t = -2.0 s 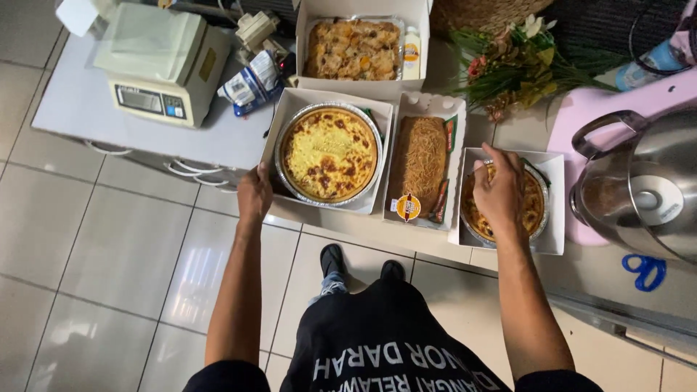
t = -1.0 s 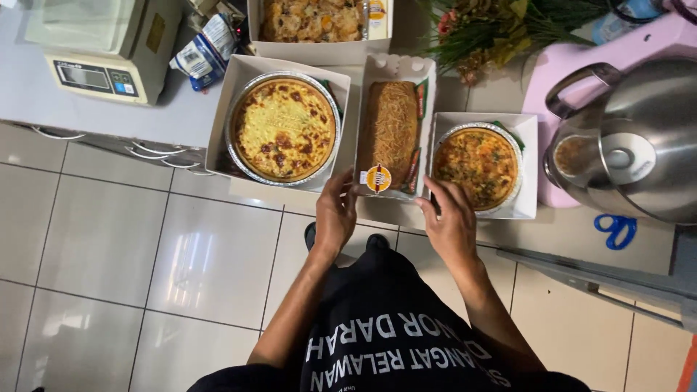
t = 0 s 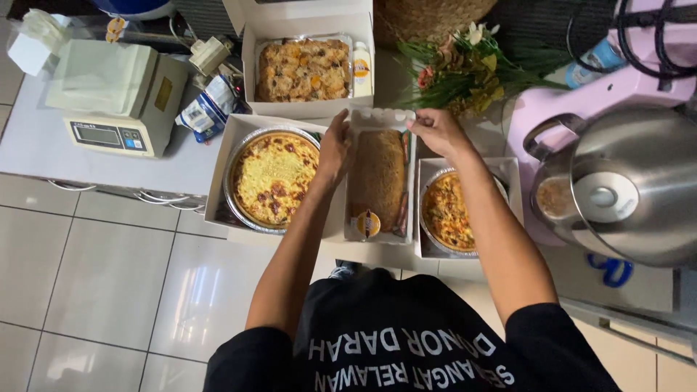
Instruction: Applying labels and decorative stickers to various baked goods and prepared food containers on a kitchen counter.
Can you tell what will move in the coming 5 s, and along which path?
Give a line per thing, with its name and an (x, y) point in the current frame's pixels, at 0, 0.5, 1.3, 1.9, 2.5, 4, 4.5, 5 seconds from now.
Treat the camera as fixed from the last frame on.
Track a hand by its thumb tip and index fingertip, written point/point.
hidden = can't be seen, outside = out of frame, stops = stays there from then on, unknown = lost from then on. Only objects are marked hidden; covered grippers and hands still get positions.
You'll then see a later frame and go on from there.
left hand: (350, 131)/(345, 110) (357, 125)/(359, 104) (358, 115)/(355, 94) (362, 120)/(352, 93) (353, 122)/(346, 96) (361, 126)/(360, 110) (354, 127)/(351, 107) (351, 132)/(348, 101)
right hand: (408, 125)/(412, 123) (414, 120)/(416, 109) (371, 109)/(373, 108) (371, 107)/(374, 96) (370, 106)/(371, 94) (438, 129)/(436, 123) (420, 125)/(416, 121) (414, 121)/(414, 130)

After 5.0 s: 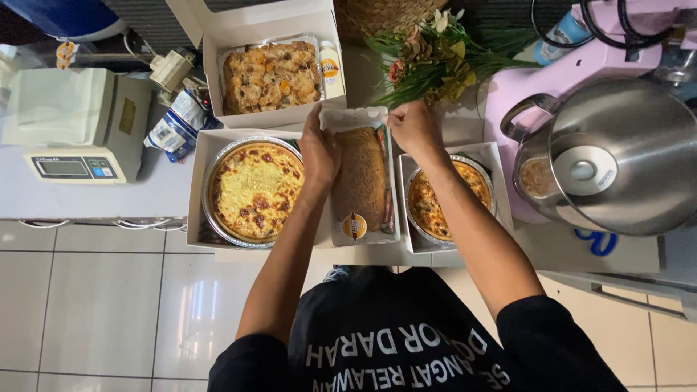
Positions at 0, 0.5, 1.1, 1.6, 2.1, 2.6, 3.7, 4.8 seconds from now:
long clear plastic lid with orange sticker: (362, 179) (364, 174) (365, 177) (370, 179) (367, 174) (372, 176) (375, 173) (334, 245)
left hand: (324, 135)/(316, 104) (330, 132)/(324, 102) (331, 138)/(324, 102) (373, 117)/(379, 97) (392, 100)/(395, 97) (390, 100)/(395, 103) (383, 91)/(393, 95) (272, 156)/(248, 102)
right hand: (388, 118)/(389, 126) (384, 117)/(389, 123) (390, 125)/(392, 129) (400, 115)/(400, 112) (397, 118)/(396, 117) (390, 127)/(391, 128) (399, 109)/(402, 87) (327, 182)/(317, 182)

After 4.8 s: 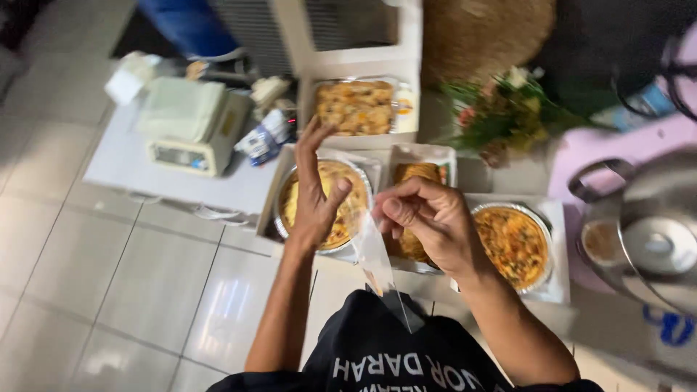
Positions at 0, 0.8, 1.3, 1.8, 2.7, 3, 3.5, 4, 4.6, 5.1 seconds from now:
long clear plastic lid with orange sticker: (383, 261) (246, 297) (160, 348) (152, 353) (163, 347) (164, 347) (158, 354) (174, 352) (306, 274) (426, 220)
left hand: (349, 177)/(337, 133) (139, 331)/(113, 306) (108, 377)/(100, 354) (102, 382)/(99, 368) (111, 362)/(115, 353) (116, 362)/(118, 354) (112, 364)/(117, 354) (105, 361)/(116, 351) (257, 311)/(291, 287) (391, 273)/(384, 256)
right hand: (388, 207)/(379, 205) (186, 297)/(170, 264) (102, 385)/(71, 370) (94, 389)/(83, 378) (102, 373)/(99, 363) (101, 373)/(100, 365) (113, 364)/(110, 356) (154, 351)/(133, 317) (311, 281)/(306, 265) (458, 257)/(462, 241)

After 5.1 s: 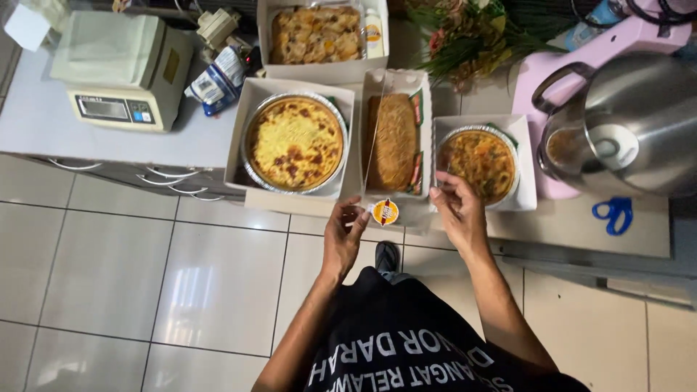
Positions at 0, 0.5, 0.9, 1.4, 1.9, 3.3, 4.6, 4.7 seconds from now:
long clear plastic lid with orange sticker: (400, 158) (402, 142) (401, 145) (399, 144) (401, 147) (397, 149) (398, 138) (398, 138)
left hand: (368, 214)/(360, 200) (368, 187)/(357, 178) (368, 189)/(360, 183) (371, 191)/(361, 185) (375, 194)/(363, 186) (373, 194)/(362, 187) (379, 159)/(365, 144) (381, 157)/(365, 141)
right hand: (433, 191)/(436, 176) (423, 154)/(427, 144) (423, 159)/(433, 148) (432, 155)/(436, 152) (431, 61)/(440, 38) (422, 86)/(418, 83) (372, 73)/(372, 69) (373, 73)/(371, 70)

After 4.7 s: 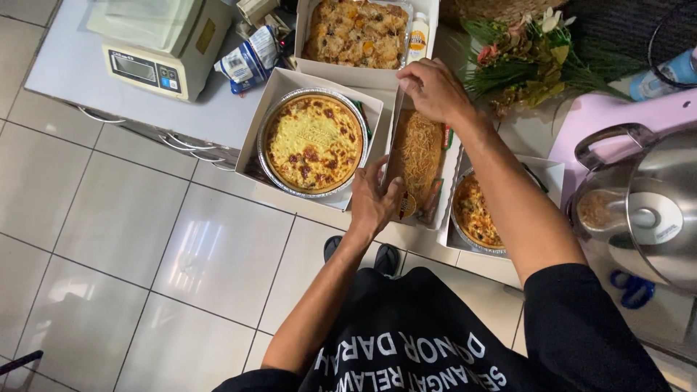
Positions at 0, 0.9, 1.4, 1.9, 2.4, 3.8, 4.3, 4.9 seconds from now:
left hand: (398, 179)/(385, 158) (393, 165)/(384, 163) (390, 169)/(379, 160) (387, 152)/(374, 111) (398, 105)/(398, 91) (396, 122)/(388, 106) (381, 218)/(377, 203) (368, 238)/(362, 221)
right hand: (403, 83)/(402, 79) (403, 80)/(399, 74) (398, 90)/(396, 84) (461, 109)/(473, 89) (455, 100)/(461, 89) (439, 106)/(445, 94) (437, 221)/(456, 195) (434, 260)/(448, 245)

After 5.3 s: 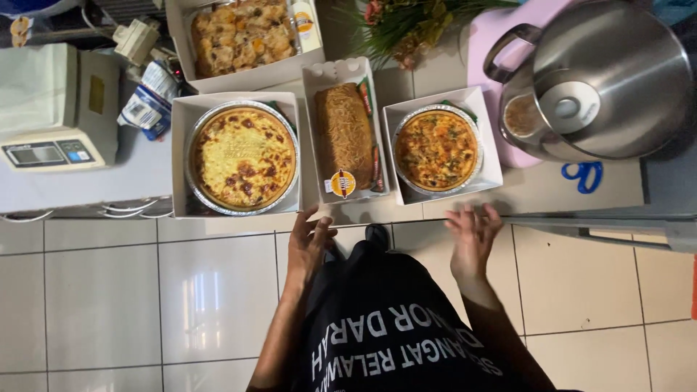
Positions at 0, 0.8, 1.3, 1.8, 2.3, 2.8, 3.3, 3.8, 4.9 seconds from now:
square clear plastic lid with orange sticker: (24, 72) (24, 72) (24, 72) (24, 72) outside (99, 124) (376, 256) (440, 289) (583, 214)
left hand: (325, 220)/(317, 206) (327, 223)/(318, 207) (147, 192)/(153, 187) outside outside (40, 128)/(57, 115) (275, 213)/(304, 198) (389, 249)/(403, 238) (484, 164)/(468, 148)
right hand: (466, 210)/(486, 206) (483, 199)/(506, 194) (363, 137)/(368, 133) (53, 102)/(44, 77) (44, 65)/(59, 41) (154, 128)/(163, 92) (451, 282)/(452, 246) (504, 315)/(490, 276) outside/(678, 189)

